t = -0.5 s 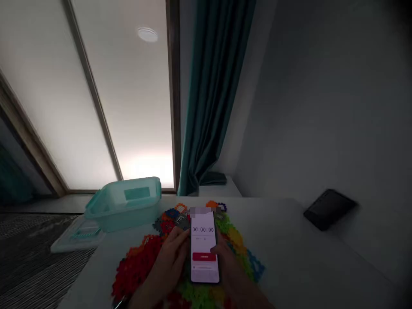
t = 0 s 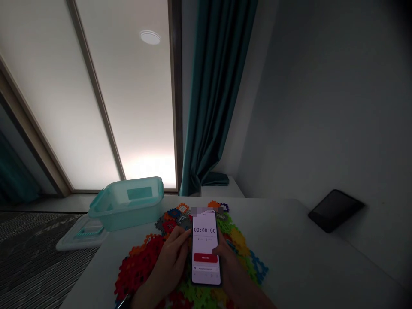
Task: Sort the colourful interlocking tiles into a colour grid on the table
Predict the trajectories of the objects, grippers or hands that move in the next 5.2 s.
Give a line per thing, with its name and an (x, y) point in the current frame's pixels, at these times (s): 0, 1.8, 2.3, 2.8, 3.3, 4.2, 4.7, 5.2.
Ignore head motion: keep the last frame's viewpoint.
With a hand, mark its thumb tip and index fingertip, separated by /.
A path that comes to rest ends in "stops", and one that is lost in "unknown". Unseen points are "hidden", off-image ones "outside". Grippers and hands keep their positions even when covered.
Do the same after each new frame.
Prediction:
black smartphone: (206, 248) (169, 264) (17, 292) (52, 285) (53, 285) (58, 286) stops
left hand: (188, 242)/(199, 236) (163, 248)/(170, 236) (24, 272)/(21, 274) (58, 265)/(52, 264) (74, 248)/(80, 244) (195, 257)/(194, 250) (188, 262)/(192, 248) (180, 261)/(189, 249)
right hand: (209, 251)/(210, 224) (199, 242)/(195, 227) (216, 236)/(212, 230) (212, 233)/(211, 233) (214, 234)/(207, 235) (215, 252)/(206, 251) (214, 253)/(206, 253) (214, 257)/(202, 246)

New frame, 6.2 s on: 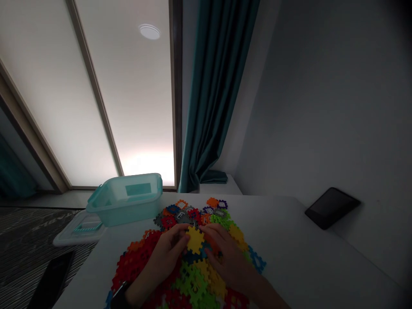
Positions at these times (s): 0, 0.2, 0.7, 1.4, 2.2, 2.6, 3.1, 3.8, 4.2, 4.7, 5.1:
solid yellow tile: (195, 239) (193, 239) (199, 242) (196, 247) (194, 240) (193, 242) (202, 242) (200, 244) (219, 232) (245, 217) (244, 218)
left hand: (190, 234)/(191, 231) (188, 231)/(187, 229) (199, 258)/(199, 235) (183, 257)/(196, 240) (182, 241)/(187, 242) (182, 239)/(188, 238) (195, 248)/(193, 254) (192, 256)/(193, 247) (200, 250)/(206, 234) (195, 252)/(200, 247) (190, 248)/(197, 245)
right hand: (208, 249)/(199, 230) (203, 249)/(194, 232) (204, 253)/(208, 248) (202, 261)/(198, 247) (206, 252)/(198, 246) (206, 253)/(199, 251) (211, 237)/(205, 240) (206, 256)/(204, 248) (223, 241)/(219, 236) (247, 223)/(242, 224) (248, 235)/(241, 225)

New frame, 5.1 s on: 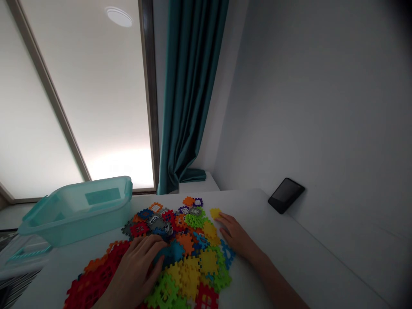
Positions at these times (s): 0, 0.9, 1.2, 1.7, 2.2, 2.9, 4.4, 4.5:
lime green window tile: (194, 221) (194, 221) (194, 221) (190, 222) (190, 222) (167, 231) (164, 247) (164, 247)
left hand: (160, 256)/(168, 250) (158, 254)/(167, 248) (157, 255)/(165, 250) (156, 253)/(164, 249) (155, 249)/(164, 247) (156, 249)/(162, 231) (161, 258)/(162, 240) (161, 258)/(162, 240)
right hand: (221, 230)/(215, 221) (195, 240)/(193, 224) (200, 231)/(195, 219) (201, 219)/(195, 216) (188, 227)/(187, 221) (177, 228)/(177, 232) (178, 257)/(168, 240) (178, 257)/(168, 240)

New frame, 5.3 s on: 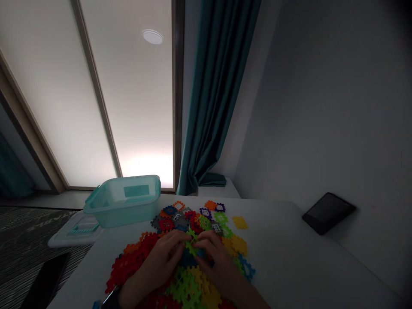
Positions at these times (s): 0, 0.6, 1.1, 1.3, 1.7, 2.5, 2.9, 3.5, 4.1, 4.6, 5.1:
lime green window tile: (192, 244) (189, 251) (191, 238) (190, 238) (193, 242) (188, 253) (192, 248) (193, 241) (206, 229) (236, 211) (233, 207)
left hand: (183, 245)/(192, 244) (184, 244)/(183, 238) (186, 249)/(184, 231) (185, 247)/(184, 230) (188, 253)/(188, 236) (184, 235)/(177, 251) (186, 242)/(184, 252) (185, 254)/(189, 242) (184, 251)/(192, 232) (187, 255)/(196, 243) (185, 257)/(195, 247)
right hand: (200, 257)/(194, 251) (198, 255)/(193, 238) (196, 246)/(200, 246) (195, 247)/(199, 250) (205, 248)/(197, 246) (195, 248)/(196, 255) (201, 248)/(196, 248) (202, 253)/(196, 248) (212, 243)/(205, 235) (238, 215)/(235, 209) (234, 210)/(231, 206)

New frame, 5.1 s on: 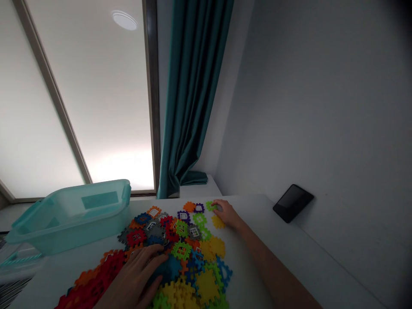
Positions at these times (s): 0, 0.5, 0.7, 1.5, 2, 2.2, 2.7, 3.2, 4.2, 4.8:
red window tile: (167, 223) (167, 223) (167, 223) (167, 223) (167, 223) (167, 223) (167, 223) (167, 223) (171, 226) (166, 245)
left hand: (157, 275)/(168, 260) (157, 277)/(168, 261) (158, 276)/(169, 261) (158, 276)/(170, 262) (157, 276)/(169, 262) (157, 276)/(169, 262) (158, 278)/(170, 263) (157, 277)/(171, 267) (166, 243)/(169, 234) (159, 251)/(158, 255)
right hand: (214, 209)/(211, 205) (211, 215)/(208, 209) (210, 214)/(208, 208) (211, 217)/(208, 209) (214, 218)/(210, 209) (219, 224)/(214, 213) (217, 225)/(212, 217) (213, 227)/(207, 218) (186, 249)/(180, 250) (185, 251)/(178, 245)

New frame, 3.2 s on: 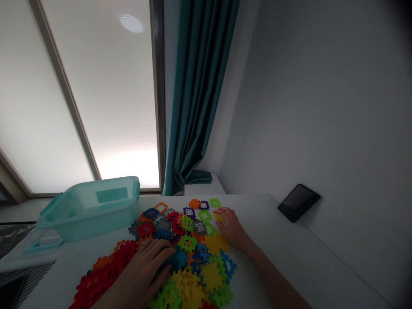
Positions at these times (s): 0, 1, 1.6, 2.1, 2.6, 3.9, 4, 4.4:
red window tile: (174, 218) (176, 221) (172, 239) (169, 236) (176, 243) (178, 249) stops
left hand: (166, 265)/(178, 257) (173, 236)/(176, 228) (167, 242)/(166, 246) (167, 237)/(164, 233) (172, 254)/(172, 237) (173, 254)/(171, 250) (172, 251)/(169, 257) (169, 241)/(160, 260)
right hand: (217, 223)/(211, 215) (192, 242)/(186, 243) (191, 243)/(184, 238) (182, 249)/(175, 229) (186, 252)/(180, 242) (190, 249)/(184, 251) (190, 247)/(186, 250) (190, 244)/(184, 243)

